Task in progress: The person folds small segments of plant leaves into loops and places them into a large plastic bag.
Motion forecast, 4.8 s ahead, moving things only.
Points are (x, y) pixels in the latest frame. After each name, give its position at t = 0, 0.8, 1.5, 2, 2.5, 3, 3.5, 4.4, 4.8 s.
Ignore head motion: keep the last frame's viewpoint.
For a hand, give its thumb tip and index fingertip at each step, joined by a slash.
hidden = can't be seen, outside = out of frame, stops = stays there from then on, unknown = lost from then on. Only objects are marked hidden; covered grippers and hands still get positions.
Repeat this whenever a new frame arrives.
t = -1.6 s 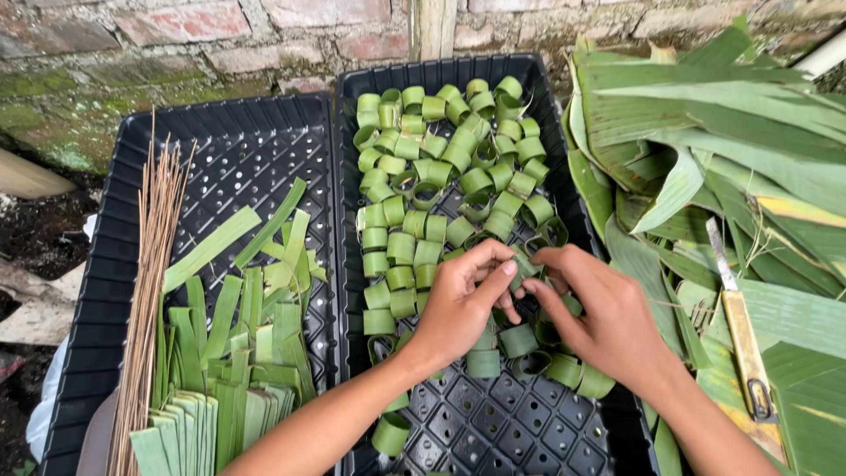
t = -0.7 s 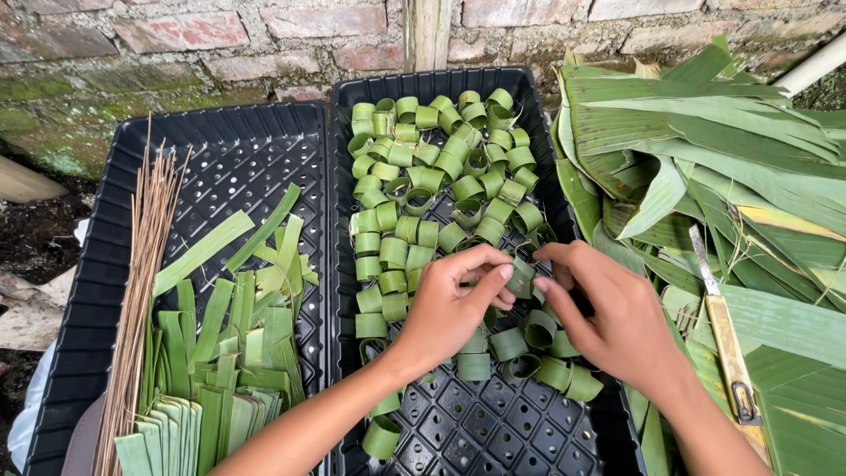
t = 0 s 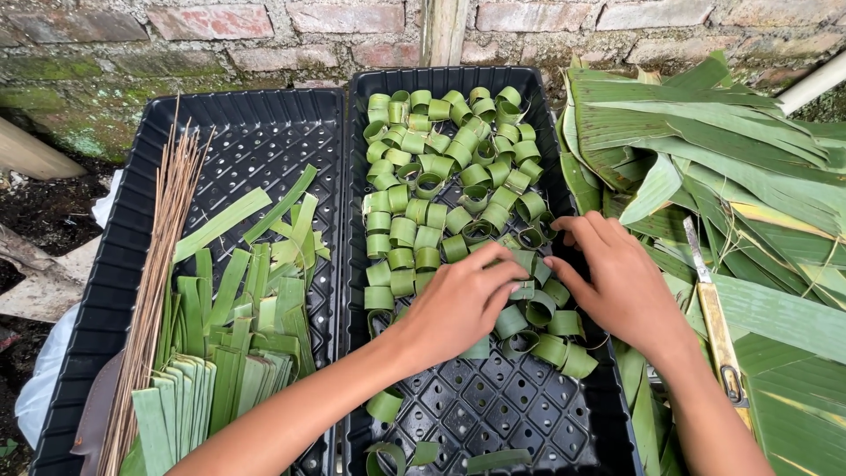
left hand: (513, 287)/(526, 281) (497, 330)/(507, 299) (497, 378)/(508, 307) (482, 365)/(488, 295) (346, 352)/(346, 300) (264, 432)/(240, 374) (246, 426)/(219, 367) (239, 416)/(221, 369) (240, 418)/(224, 369)
right hand: (550, 263)/(556, 232) (518, 332)/(520, 290) (509, 386)/(508, 303) (490, 378)/(492, 298) (365, 376)/(338, 316) (280, 395)/(261, 352) (249, 366)/(244, 342) (262, 368)/(240, 352) (263, 371)/(243, 355)

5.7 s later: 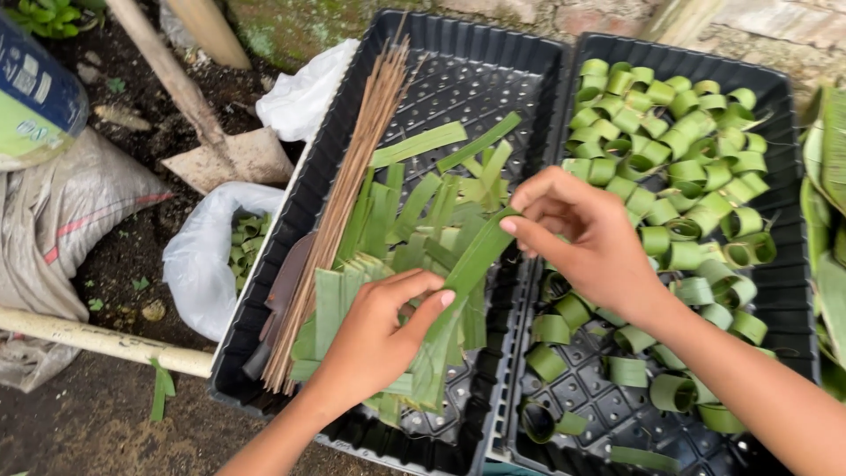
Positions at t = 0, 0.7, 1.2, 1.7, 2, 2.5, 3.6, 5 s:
green leaf strip for a loop: (476, 260) (713, 309) (690, 295) (680, 282) (678, 285) (695, 290) (723, 290) (758, 272)
left hand: (451, 296)/(456, 309) (701, 314)/(700, 315) (669, 292)/(687, 290) (655, 272)/(681, 261) (656, 277)/(683, 264) (676, 289)/(707, 270) (719, 313)/(729, 289) (745, 271)/(755, 272)
right hand: (510, 228)/(515, 218) (747, 320)/(735, 292) (731, 301)/(732, 266) (692, 309)/(705, 275) (679, 323)/(699, 287) (687, 310)/(704, 320) (719, 296)/(718, 319) outside

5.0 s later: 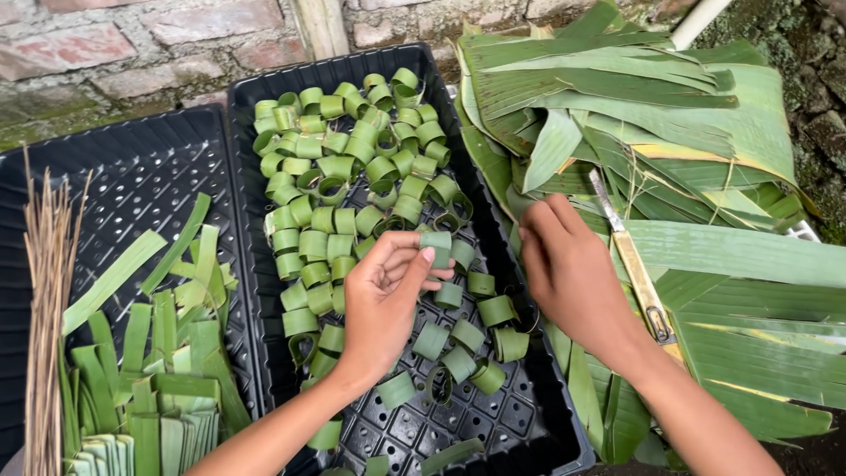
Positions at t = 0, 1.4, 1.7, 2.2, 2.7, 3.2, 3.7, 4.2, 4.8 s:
green leaf strip for a loop: (435, 249) (416, 263) (417, 262) (413, 268) (418, 277) (423, 272) (427, 274) (418, 267) (423, 267)
left hand: (425, 254)/(436, 248) (413, 274)/(417, 257) (415, 269)/(420, 264) (409, 266)/(419, 268) (412, 269)/(419, 276) (416, 282)/(437, 265) (425, 279)/(439, 282) (412, 266)/(426, 262) (407, 266)/(425, 267)
right hand: (529, 230)/(526, 240) (428, 277)/(429, 283) (430, 278)/(433, 285) (429, 279)/(431, 283) (434, 282)/(442, 293) (434, 272)/(439, 287) (443, 272)/(455, 291) (442, 274)/(437, 275) (454, 268)/(443, 263)

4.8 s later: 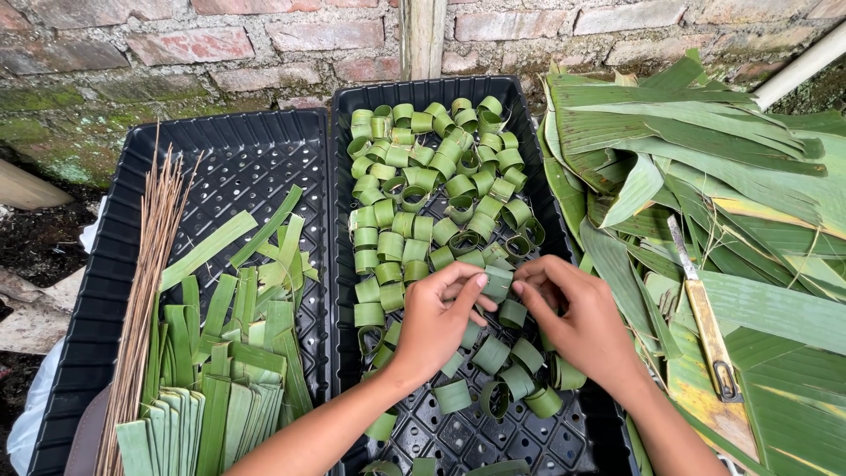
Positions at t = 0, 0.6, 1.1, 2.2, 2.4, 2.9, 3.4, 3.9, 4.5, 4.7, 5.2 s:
green leaf strip for a loop: (496, 283) (462, 295) hidden hidden hidden hidden hidden hidden hidden hidden hidden
green leaf strip for a loop: (214, 424) (214, 424) (214, 424) (214, 424) (214, 424) (214, 424) (216, 412) (194, 393) (443, 348) (477, 353) (473, 338)
left hand: (478, 280)/(494, 284) (434, 276)/(452, 262) (398, 384)/(410, 326) (237, 447)/(210, 396) (241, 448)/(210, 395) (239, 450)/(213, 397) (242, 443)/(215, 395) (227, 411)/(228, 357) (442, 321)/(428, 356) (483, 369)/(492, 351) (473, 335)/(461, 363)
right hand: (523, 289)/(514, 282) (529, 284)/(531, 257) (473, 332)/(445, 288) (246, 393)/(228, 359) (253, 391)/(221, 365) (256, 389)/(219, 367) (252, 378)/(242, 372) (251, 316)/(249, 315) (474, 343)/(463, 316) (501, 339)/(491, 325) (499, 331)/(479, 297)

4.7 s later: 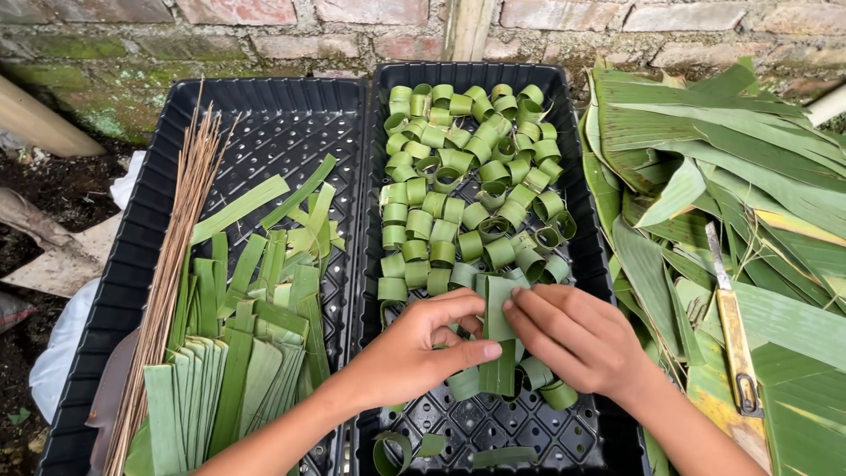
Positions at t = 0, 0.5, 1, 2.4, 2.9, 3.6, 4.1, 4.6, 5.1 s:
green leaf strip for a loop: (498, 328) (495, 315) (497, 313) (483, 304) (482, 309) (490, 302) (512, 293) (518, 294) (518, 282)
left hand: (499, 347)/(508, 333) (490, 315)/(475, 342) (493, 328)/(477, 342) (463, 301)/(495, 286) (470, 305)/(501, 301) (473, 309)/(496, 298) (497, 320)/(500, 293) (508, 315)/(513, 300) (497, 298)/(510, 288)
right hand: (521, 320)/(512, 306) (519, 311)/(502, 277) (509, 307)/(506, 286) (508, 318)/(517, 296) (506, 323)/(506, 310) (501, 314)/(493, 313) (516, 310)/(526, 313) (516, 313)/(528, 316) (550, 271)/(553, 269)

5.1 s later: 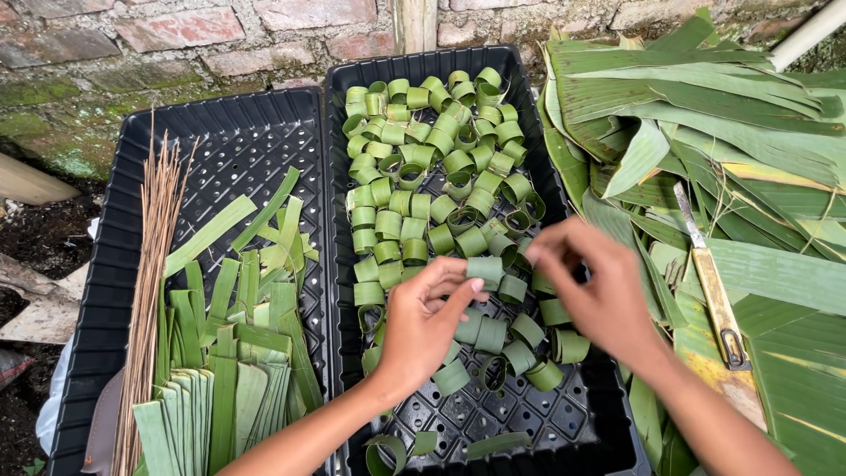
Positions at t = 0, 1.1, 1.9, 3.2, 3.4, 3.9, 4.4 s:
green leaf strip for a loop: (484, 272) (458, 249) (470, 268) (473, 284) (474, 283) (489, 285) (481, 297)
thin wooden pinning stick: hidden hidden hidden (485, 291) (486, 288) (502, 294) (493, 304)
left hand: (473, 289)/(484, 277) (447, 263)/(454, 250) (464, 283)/(464, 272) (462, 274)/(471, 281) (463, 274)/(473, 282) (462, 289)/(488, 278) (458, 299)/(482, 291)
right hand: (523, 255)/(526, 252) (571, 224)/(573, 230) (489, 287)/(495, 301) (493, 295)/(489, 302) (490, 296)/(487, 297) (506, 298)/(492, 303) (503, 309)/(487, 316)

